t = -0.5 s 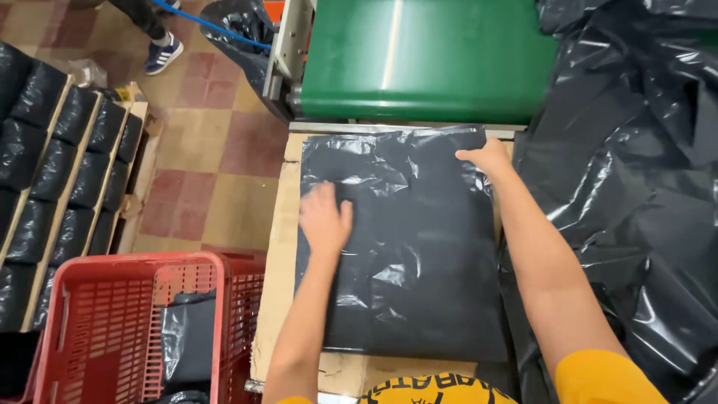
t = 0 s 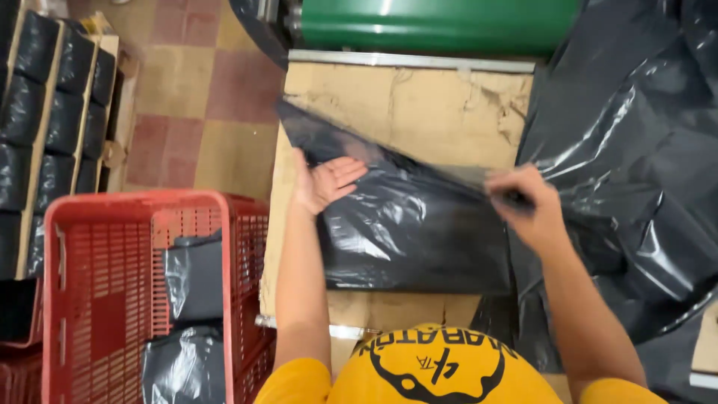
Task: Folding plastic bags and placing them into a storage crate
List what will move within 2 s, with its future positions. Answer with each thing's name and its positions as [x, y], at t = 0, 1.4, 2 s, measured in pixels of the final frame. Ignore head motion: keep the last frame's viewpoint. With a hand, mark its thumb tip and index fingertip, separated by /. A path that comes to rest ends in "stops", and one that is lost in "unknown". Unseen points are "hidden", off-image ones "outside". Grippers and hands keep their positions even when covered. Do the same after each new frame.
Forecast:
black plastic bag: [409, 219] [434, 290] [471, 276]
left hand: [298, 145]/[353, 160] [423, 356]/[411, 339] [415, 242]/[411, 233]
right hand: [486, 197]/[485, 186] [407, 355]/[401, 339] [481, 311]/[474, 313]

